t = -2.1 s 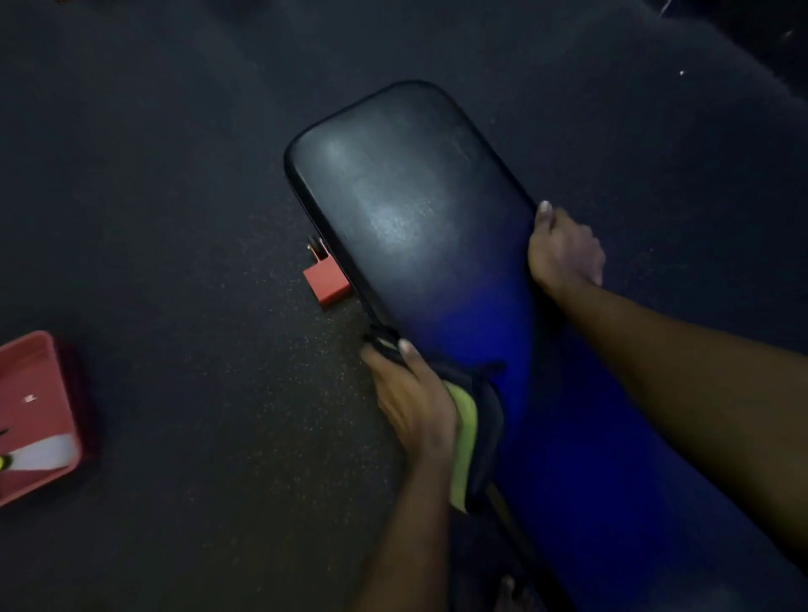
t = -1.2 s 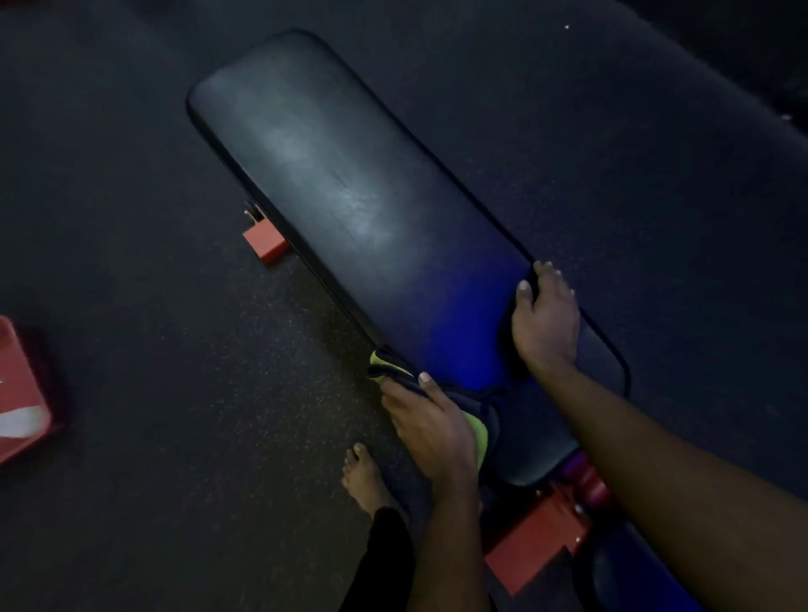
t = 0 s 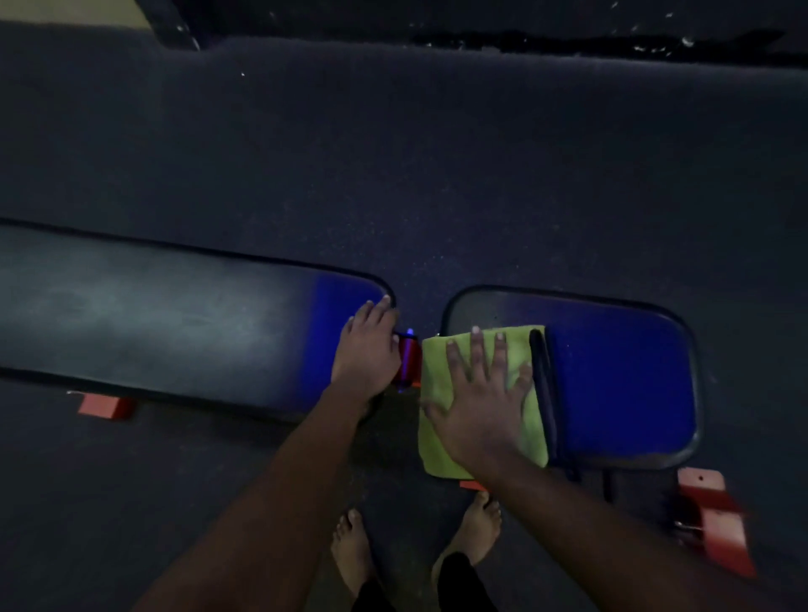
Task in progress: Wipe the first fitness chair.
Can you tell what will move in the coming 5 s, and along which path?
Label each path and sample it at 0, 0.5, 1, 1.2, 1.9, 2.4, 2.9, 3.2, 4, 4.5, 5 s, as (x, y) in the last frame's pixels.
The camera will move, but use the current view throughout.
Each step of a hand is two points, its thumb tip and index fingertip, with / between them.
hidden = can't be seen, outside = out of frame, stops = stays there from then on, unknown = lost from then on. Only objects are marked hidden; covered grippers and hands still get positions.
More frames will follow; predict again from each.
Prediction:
yellow-green cleaning cloth with dark trim: (486, 397) (490, 325) (521, 321) (478, 401) (489, 367) (597, 337) (642, 372) (604, 400) (492, 364) (615, 424) (505, 440)
left hand: (393, 335)/(395, 309) (382, 344)/(388, 304) (387, 319)/(389, 306) (401, 307)/(403, 297) (396, 301)/(402, 300) (396, 304)/(401, 300) (420, 284)/(419, 283) (495, 288)/(500, 277) (496, 262)/(491, 286) (505, 269)/(493, 286) (515, 279)/(503, 288)
right hand: (427, 393)/(452, 337) (452, 307)/(451, 278) (496, 297)/(503, 270) (449, 393)/(454, 348) (433, 364)/(456, 318) (549, 304)/(573, 288) (597, 351)/(620, 315) (555, 369)/(602, 339) (450, 342)/(494, 313) (625, 411)/(697, 424) (551, 459)/(561, 468)

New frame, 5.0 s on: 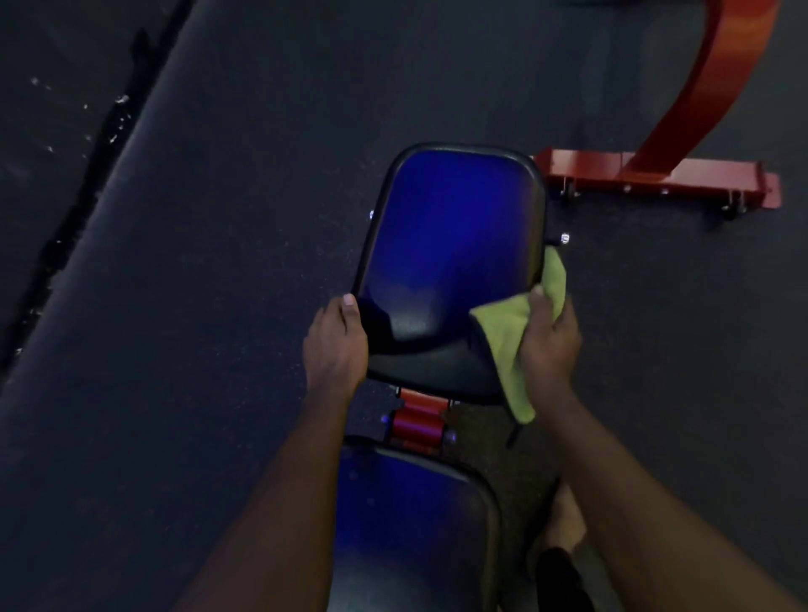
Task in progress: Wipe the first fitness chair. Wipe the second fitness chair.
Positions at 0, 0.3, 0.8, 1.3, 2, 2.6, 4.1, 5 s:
yellow-green cleaning cloth with dark trim: (518, 331) (519, 255) (501, 209) (413, 205) (438, 349) (465, 341) hidden outside
left hand: (346, 297)/(352, 310) (345, 289)/(352, 306) (342, 298)/(351, 316) (307, 406)/(308, 392) (318, 453)/(330, 449) (325, 458)/(332, 449) unknown
right hand: (540, 289)/(544, 280) (531, 223)/(562, 204) (504, 150)/(528, 134) (360, 251)/(371, 240) (453, 417)/(424, 405) (452, 386)/(403, 358) unknown

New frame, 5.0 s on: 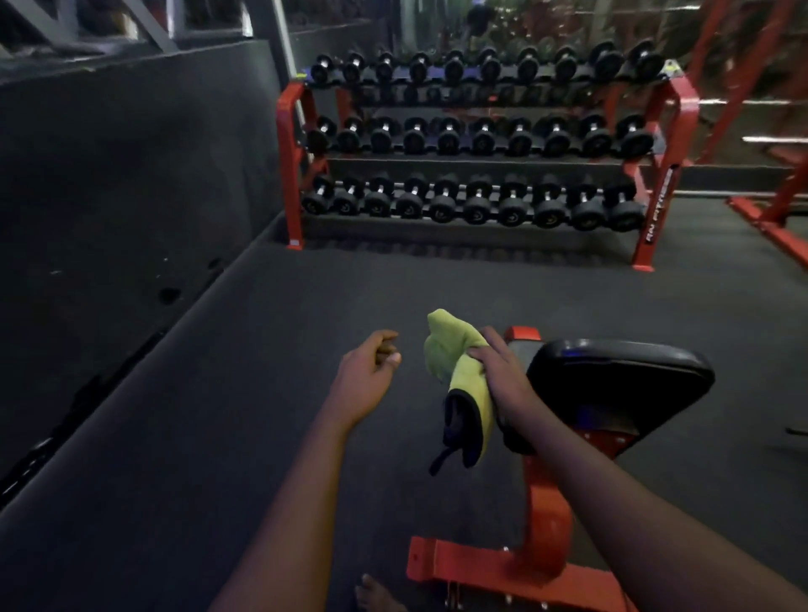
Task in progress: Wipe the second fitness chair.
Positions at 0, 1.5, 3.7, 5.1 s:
yellow-green cleaning cloth with dark trim: (460, 381) (579, 303) (585, 356) (558, 372)
left hand: (395, 358)/(398, 336) (563, 308)/(570, 323) (603, 358)/(628, 363) (563, 363)/(573, 376)
right hand: (468, 352)/(463, 351) (627, 362)/(626, 376) (648, 365)/(622, 388) (644, 354)/(602, 356)

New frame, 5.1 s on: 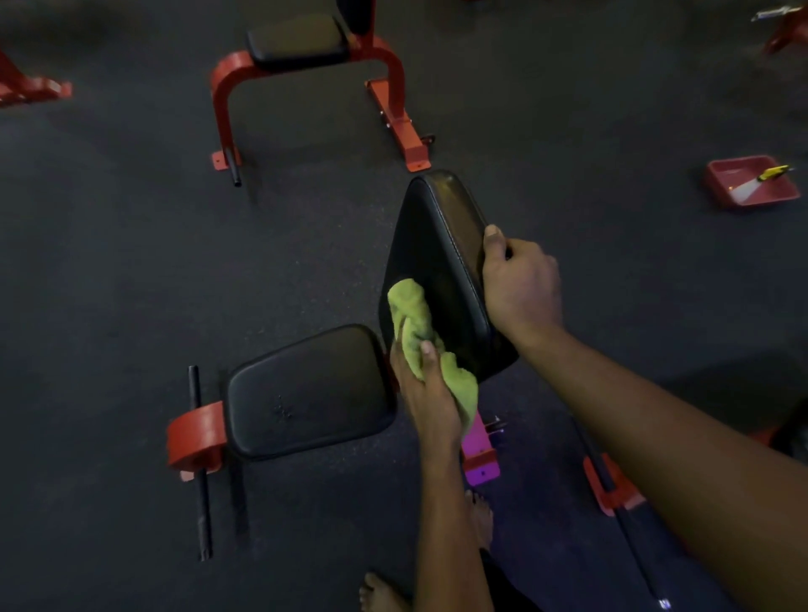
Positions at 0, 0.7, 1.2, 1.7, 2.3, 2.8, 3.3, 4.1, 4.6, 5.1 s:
yellow-green cleaning cloth with dark trim: (427, 347) (396, 259) (394, 244) (396, 251) (385, 305) (386, 304) (391, 353) (418, 401) (417, 355) (388, 325)
left hand: (426, 340)/(411, 329) (393, 260)/(371, 238) (414, 238)/(398, 207) (392, 230)/(379, 215) (376, 290)/(377, 284) (382, 276)/(378, 265) (380, 329)/(374, 325) (405, 383)/(393, 374) (410, 338)/(404, 326) (387, 316)/(383, 308)
right hand: (495, 221)/(491, 276) (496, 223)/(495, 279) (497, 224)/(493, 280) (492, 224)/(483, 264) (490, 223)/(481, 266) (439, 164)/(430, 173) stops

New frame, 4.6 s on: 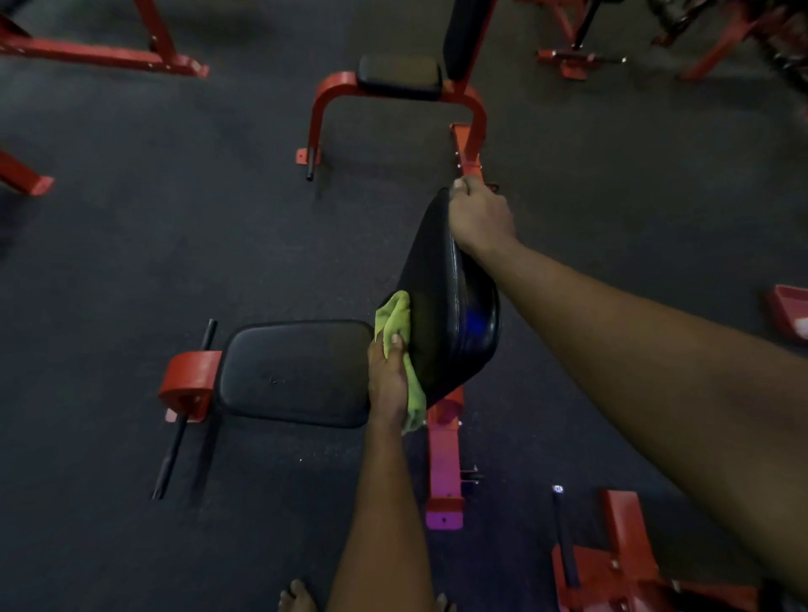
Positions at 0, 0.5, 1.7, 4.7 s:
yellow-green cleaning cloth with dark trim: (399, 351) (387, 325) (456, 287) (395, 335)
left hand: (396, 331)/(396, 323) (389, 315)/(389, 309) (494, 295)/(496, 265) (397, 335)/(371, 286)
right hand: (466, 180)/(458, 189) (464, 182)/(458, 192) (537, 321)/(508, 322) (505, 292)/(481, 297)

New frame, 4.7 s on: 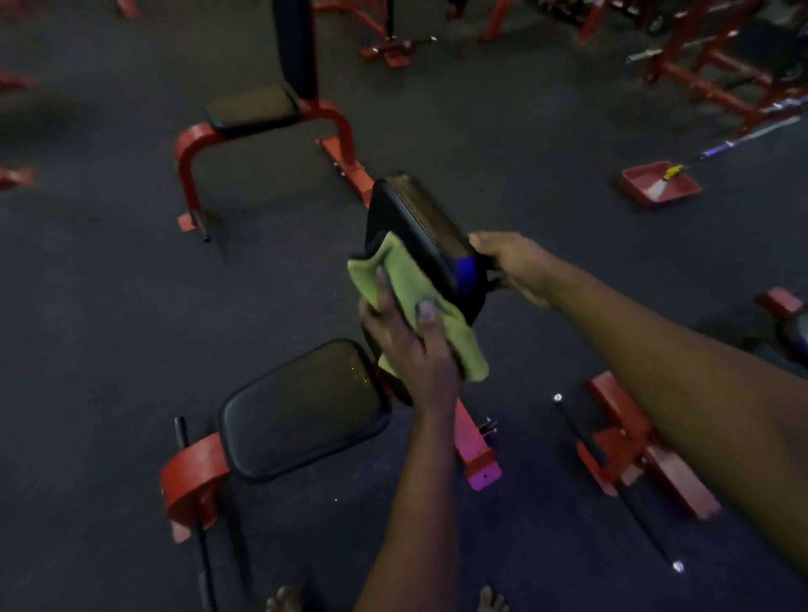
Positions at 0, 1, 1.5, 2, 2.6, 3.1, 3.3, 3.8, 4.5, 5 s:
yellow-green cleaning cloth with dark trim: (414, 303) (445, 338) (426, 379) (413, 408) (328, 483) (252, 449) (263, 440) (256, 414) (333, 368) (255, 430)
left hand: (416, 301)/(374, 274) (457, 319)/(419, 316) unknown
right hand: (472, 235)/(454, 249) (475, 217)/(455, 193) unknown

